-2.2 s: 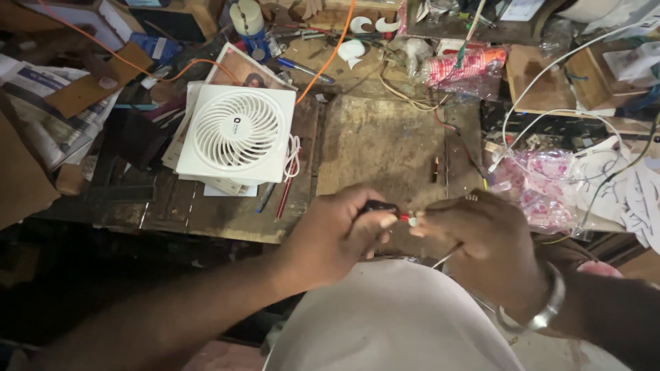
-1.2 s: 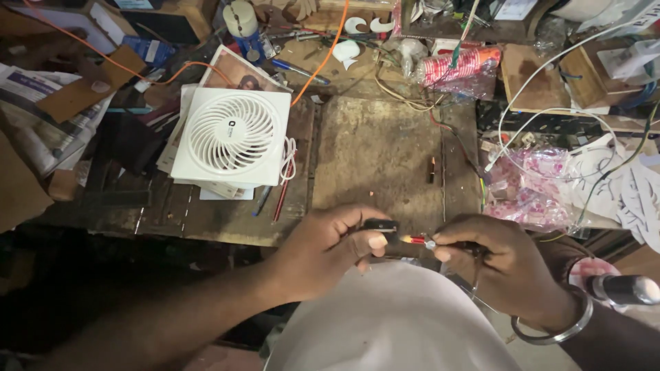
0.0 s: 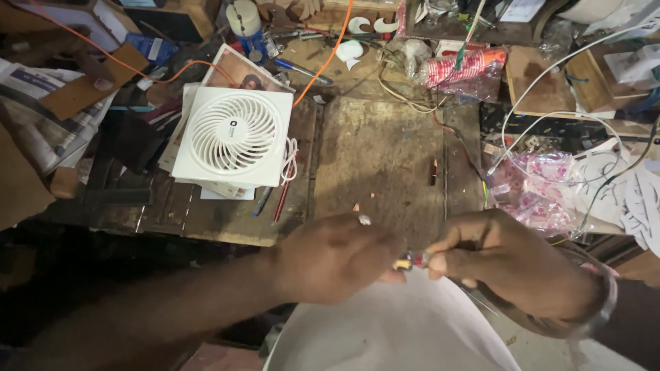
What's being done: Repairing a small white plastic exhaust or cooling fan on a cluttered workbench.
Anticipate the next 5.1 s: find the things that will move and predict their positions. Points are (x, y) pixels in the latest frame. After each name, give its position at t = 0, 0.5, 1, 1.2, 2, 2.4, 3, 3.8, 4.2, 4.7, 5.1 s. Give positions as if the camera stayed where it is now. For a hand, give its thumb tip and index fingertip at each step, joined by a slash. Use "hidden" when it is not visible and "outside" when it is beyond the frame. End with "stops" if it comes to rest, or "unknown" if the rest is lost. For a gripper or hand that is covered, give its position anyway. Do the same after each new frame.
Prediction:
metal drawing compass with red pencil: (425, 261) (442, 262) (433, 246) (431, 243) (402, 241) (406, 231) (421, 242) (430, 258) (437, 239) (427, 239) (425, 234)
small black pencil sharpener: hidden hidden (368, 229) (372, 233) (376, 244) (375, 225) hidden hidden (354, 199) (359, 225) (373, 228)
left hand: (394, 276)/(393, 246) (375, 253)/(399, 235) (370, 244)/(378, 232) (373, 245)/(380, 239) (368, 227)/(374, 260) (378, 234)/(369, 220) (385, 222)/(384, 246) (395, 258)/(412, 227) (346, 221)/(365, 207) (364, 234)/(365, 216) (375, 249)/(386, 223)
right hand: (436, 263)/(432, 262) (449, 253)/(447, 270) (442, 258)/(436, 250) (441, 257)/(438, 246) (432, 255)/(421, 245) (419, 238)/(416, 230) (420, 257)/(422, 220) (435, 245)/(437, 271) (444, 240)/(440, 256) (432, 245)/(430, 235) (428, 247)/(428, 232)

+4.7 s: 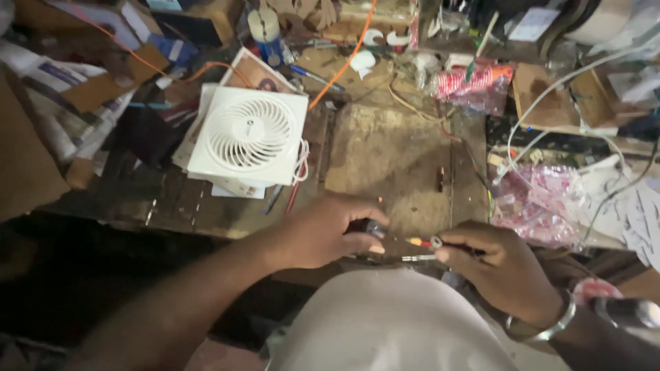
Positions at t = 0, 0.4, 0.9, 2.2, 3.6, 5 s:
metal drawing compass with red pencil: (435, 246) (434, 241) (412, 259) (444, 317) (442, 260) (478, 243)
small black pencil sharpener: (369, 228) (384, 231) (394, 258) hidden (388, 254) hidden
left hand: (374, 237)/(375, 219) (385, 252)/(396, 227) (394, 245)/(404, 263) (403, 295)/(407, 299) (410, 267)/(417, 251) (238, 170)/(254, 158)
right hand: (440, 253)/(437, 243) (436, 254)/(436, 240) (431, 264)/(421, 248) (454, 305)/(432, 324) (444, 274)/(445, 272) (480, 241)/(463, 248)

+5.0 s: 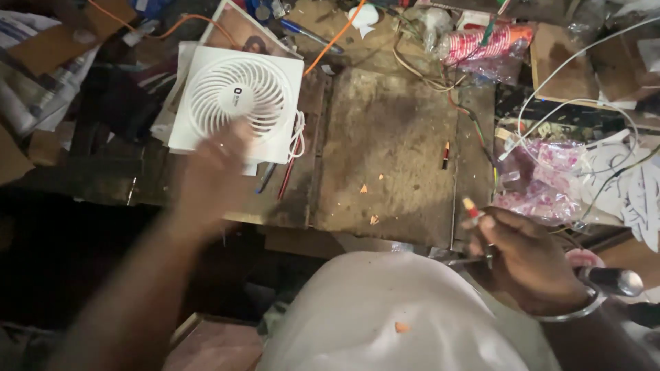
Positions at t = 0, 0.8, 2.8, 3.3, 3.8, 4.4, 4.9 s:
metal drawing compass with red pencil: (480, 227) (457, 200) hidden hidden hidden (409, 113) (409, 113)
short dark pencil stub: (445, 156) (445, 156) hidden hidden hidden (405, 207) (413, 227)
brown plywood board: hidden hidden outside outside outside outside (253, 336)
left hand: (225, 153)/(242, 140) (324, 276)/(338, 264) outside/(139, 366) outside/(141, 357) outside outside outside
right hand: (481, 224)/(464, 231) (463, 194)/(456, 190) unknown

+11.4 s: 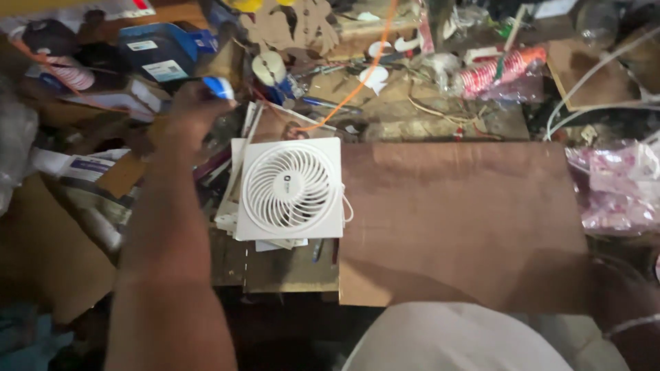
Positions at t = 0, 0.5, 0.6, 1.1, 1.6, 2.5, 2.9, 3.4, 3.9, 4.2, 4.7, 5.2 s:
short dark pencil stub: hidden hidden hidden hidden hidden hidden hidden (608, 208) (540, 255) (563, 238) (598, 212) (577, 204)
blue and white tape measure: (218, 89) (154, 146) (169, 174) (355, 283) (454, 288) (313, 235) stops
left hand: (235, 106)/(225, 88) (142, 152)/(160, 149) (136, 169)/(173, 165) (352, 279)/(357, 263) (499, 326)/(460, 256) (334, 233)/(315, 221) (335, 233)/(318, 223) (331, 229)/(315, 220) stops
right hand: (648, 290)/(640, 274) (587, 271)/(583, 263) (589, 271)/(588, 264) (606, 267)/(603, 256) (472, 298)/(461, 275) (574, 219)/(584, 217) (573, 216)/(579, 213) (596, 228)/(596, 223) (531, 258)/(528, 248) (576, 223)/(568, 220) (585, 213)/(586, 207) (576, 202)/(570, 202)

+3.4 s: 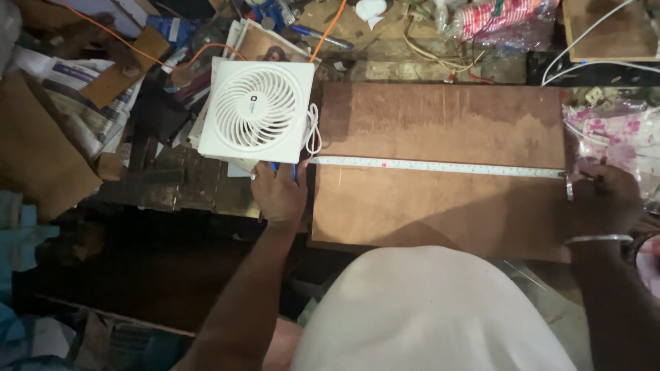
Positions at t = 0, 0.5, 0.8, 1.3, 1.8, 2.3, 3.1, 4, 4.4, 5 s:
short dark pencil stub: (601, 165) (517, 207) (546, 192) (590, 169) (568, 156) (463, 157) (459, 164) (460, 165) (469, 165) (478, 164)
right hand: (583, 185)/(585, 179) (508, 208)/(507, 199) (562, 176)/(555, 172) (576, 169)/(579, 164) (567, 154)/(562, 153) (465, 159)/(463, 153) (459, 167)/(458, 161) (462, 169)/(460, 164) (467, 168)/(465, 162) (480, 166)/(476, 159)

